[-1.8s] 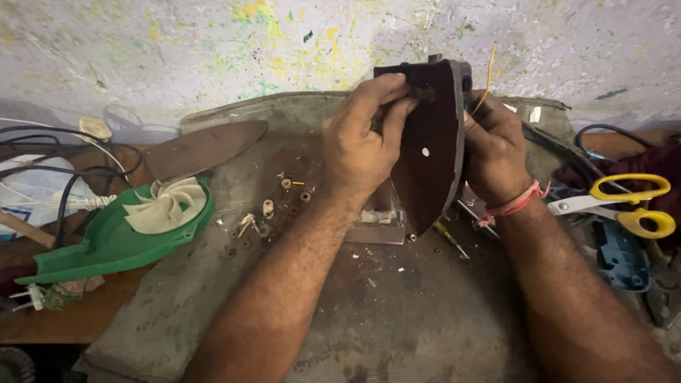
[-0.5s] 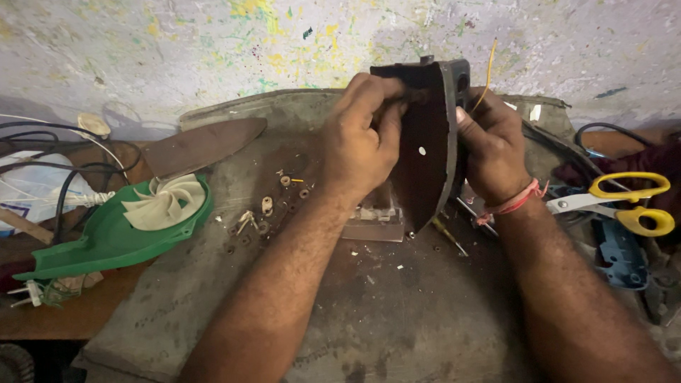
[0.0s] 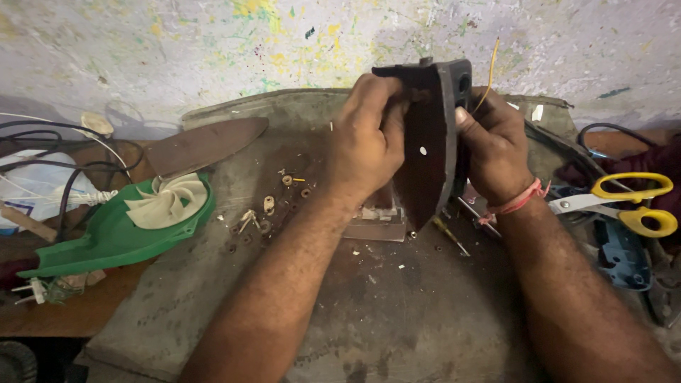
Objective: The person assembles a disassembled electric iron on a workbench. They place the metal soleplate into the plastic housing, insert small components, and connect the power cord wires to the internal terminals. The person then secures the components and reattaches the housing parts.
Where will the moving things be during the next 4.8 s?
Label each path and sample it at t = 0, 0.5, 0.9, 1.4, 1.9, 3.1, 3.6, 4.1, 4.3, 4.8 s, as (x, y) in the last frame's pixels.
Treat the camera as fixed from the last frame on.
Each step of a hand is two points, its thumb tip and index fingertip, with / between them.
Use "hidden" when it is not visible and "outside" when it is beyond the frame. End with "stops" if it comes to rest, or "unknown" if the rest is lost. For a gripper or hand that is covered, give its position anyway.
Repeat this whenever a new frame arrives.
iron housing with black handle and yellow wire: (430, 143) (431, 143) (432, 141) (430, 142) (439, 125) (445, 120) (450, 115) (464, 103) stops
left hand: (398, 102)/(397, 90) (402, 99)/(403, 92) (403, 97)/(397, 90) (403, 103)/(398, 90) (367, 89)/(359, 84) (299, 236)/(294, 221) (279, 206)/(279, 202) (252, 216)/(241, 215) (256, 230)/(254, 221) (281, 208)/(283, 192)
right hand: (455, 112)/(447, 97) (454, 112)/(447, 96) (458, 110)/(450, 97) (457, 113)/(449, 97) (476, 98)/(464, 89) (480, 95)/(472, 86) (490, 93)/(480, 84) (495, 94)/(487, 77) (500, 91)/(490, 78) (496, 92)/(485, 83)

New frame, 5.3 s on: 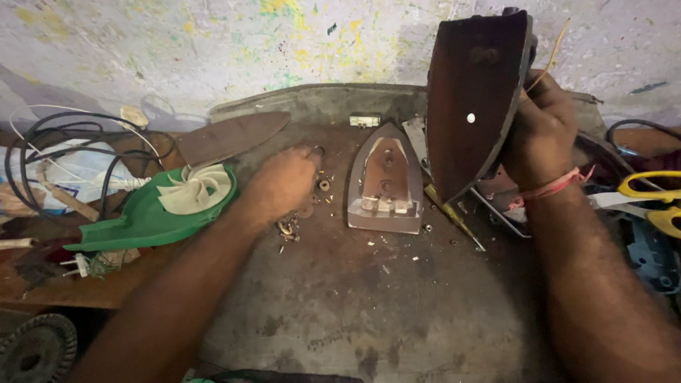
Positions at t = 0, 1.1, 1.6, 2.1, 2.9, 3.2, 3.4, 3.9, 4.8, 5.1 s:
iron housing with black handle and yellow wire: (477, 102) (468, 113) (408, 153) (326, 139) (365, 165) (363, 169) (364, 169) (371, 173) stops
left hand: (311, 179)/(310, 170) (334, 165)/(326, 139) (391, 115)/(405, 104) (309, 121)/(320, 110) (352, 136)/(351, 122) (351, 141)/(351, 124) (351, 142)/(349, 131) (359, 144)/(356, 135) (363, 148)/(359, 137) (365, 148)/(361, 138)
right hand: (512, 84)/(502, 73) (491, 98)/(472, 86) (430, 140)/(409, 127) (450, 199)/(452, 191) (411, 135)/(414, 125) (394, 139)/(391, 126) (393, 136)/(390, 126) (400, 139)/(399, 128) (394, 139)/(407, 135) (400, 143)/(403, 133)

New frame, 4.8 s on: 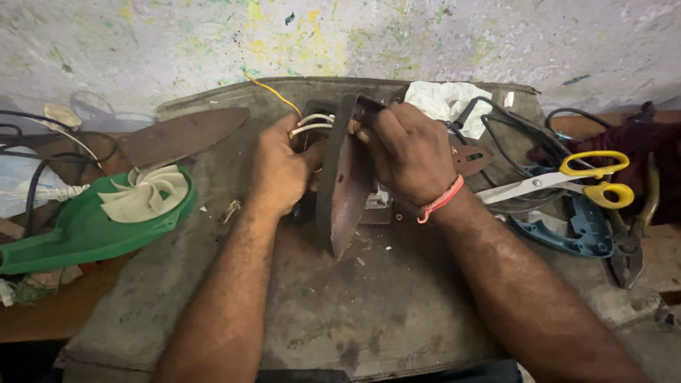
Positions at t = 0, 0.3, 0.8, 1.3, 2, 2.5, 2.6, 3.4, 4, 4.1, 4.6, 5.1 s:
right hand: (363, 133)/(376, 128) (370, 137)/(372, 126) (370, 133)/(374, 125) (405, 133)/(407, 125) (432, 230)/(427, 219) (424, 210)/(422, 207) (423, 195)/(421, 191) (366, 145)/(371, 140) (357, 146)/(373, 137) (356, 145)/(373, 139) (366, 148)/(371, 133) (365, 149)/(366, 134)

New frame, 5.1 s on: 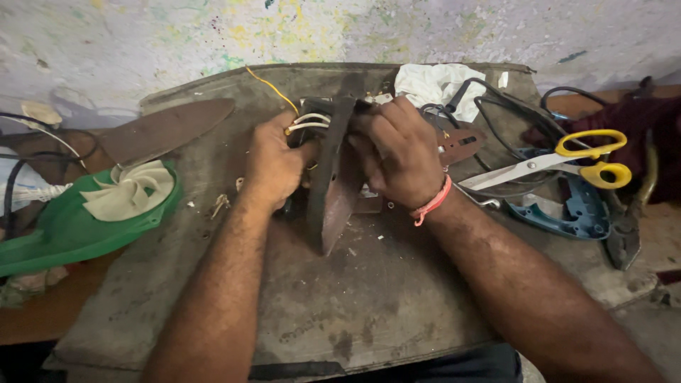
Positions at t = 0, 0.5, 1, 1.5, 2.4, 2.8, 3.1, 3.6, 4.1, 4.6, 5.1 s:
iron housing with black handle and yellow wire: (330, 171) (329, 171) (332, 171) (332, 161) (249, 123) (309, 114) (337, 133) (345, 131) (328, 119) (261, 89) (262, 88)
left hand: (321, 144)/(321, 129) (322, 147)/(322, 130) (324, 146)/(322, 129) (306, 138)/(306, 121) (209, 76)/(212, 51) (239, 49)/(271, 14) (314, 90)/(309, 58) (305, 103)/(310, 87) (287, 107)/(289, 108) (224, 101)/(229, 108) (226, 100)/(231, 107)
right hand: (354, 138)/(354, 122) (355, 137)/(361, 128) (356, 135)/(368, 126) (380, 134)/(377, 128) (415, 198)/(407, 186) (392, 142)/(391, 124) (383, 132)/(383, 79) (419, 100)/(413, 88) (390, 102)/(413, 46) (364, 137)/(337, 113) (337, 151)/(338, 141)

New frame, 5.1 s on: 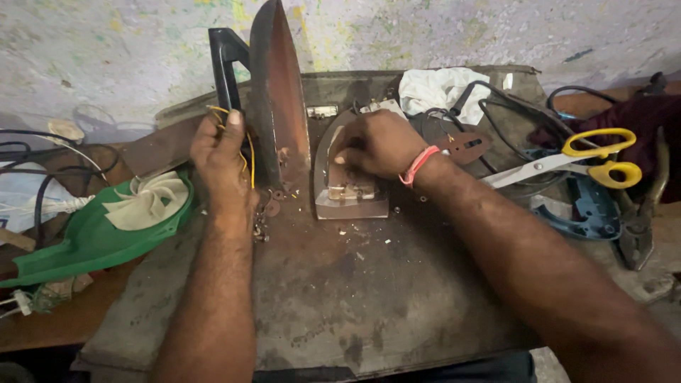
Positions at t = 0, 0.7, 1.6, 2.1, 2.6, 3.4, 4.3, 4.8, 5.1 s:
iron housing with black handle and yellow wire: (268, 104) (280, 126) (264, 123) (260, 119) (259, 118) (285, 132) (269, 143) (289, 141) (320, 140)
metal iron soleplate with heating element: (350, 172) (350, 172) (350, 172) (350, 172) (343, 177) (352, 174) (372, 166) (381, 168) (392, 161)
left hand: (235, 116)/(240, 123) (248, 141)/(241, 149) (229, 137)/(229, 145) (227, 136)/(227, 146) (225, 136)/(225, 147) (248, 149)/(234, 134) (258, 173)/(248, 144) (267, 172)/(254, 160) (285, 171)/(270, 147)
right hand: (341, 160)/(342, 150) (375, 186)/(356, 128) (370, 211)/(342, 126) (348, 169)/(333, 137) (342, 167)/(333, 140) (335, 169)/(352, 150) (326, 201)/(318, 184) (325, 195)/(322, 181) (325, 192)/(313, 175)

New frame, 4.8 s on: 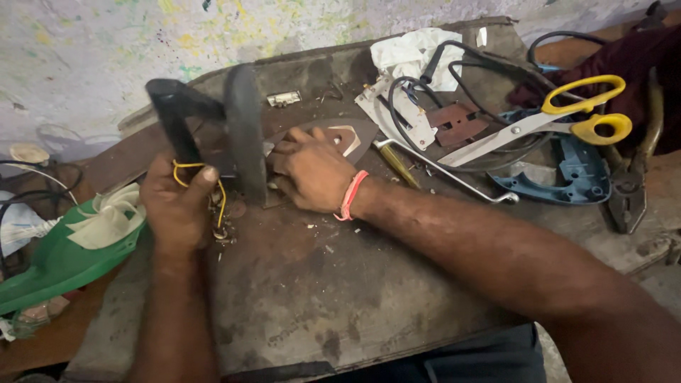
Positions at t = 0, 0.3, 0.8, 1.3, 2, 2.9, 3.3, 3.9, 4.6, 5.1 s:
iron housing with black handle and yellow wire: (232, 133) (262, 129) (266, 135) (273, 136) (278, 139) (279, 135) (277, 134) stops
metal iron soleplate with heating element: (317, 155) (327, 146) stops
left hand: (212, 169)/(197, 158) (225, 167)/(206, 142) (220, 159)/(196, 137) (226, 157)/(201, 131) (230, 158)/(207, 133) (227, 160)/(206, 138) (227, 158)/(205, 135) (226, 161)/(203, 138) stops
right hand: (279, 186)/(275, 171) (280, 183)/(266, 166) (271, 176)/(255, 155) (271, 173)/(259, 150) (276, 178)/(261, 156) (275, 177)/(262, 160) (270, 175)/(260, 152) (272, 176)/(260, 152) (354, 138)/(351, 126) (377, 186)/(370, 176)

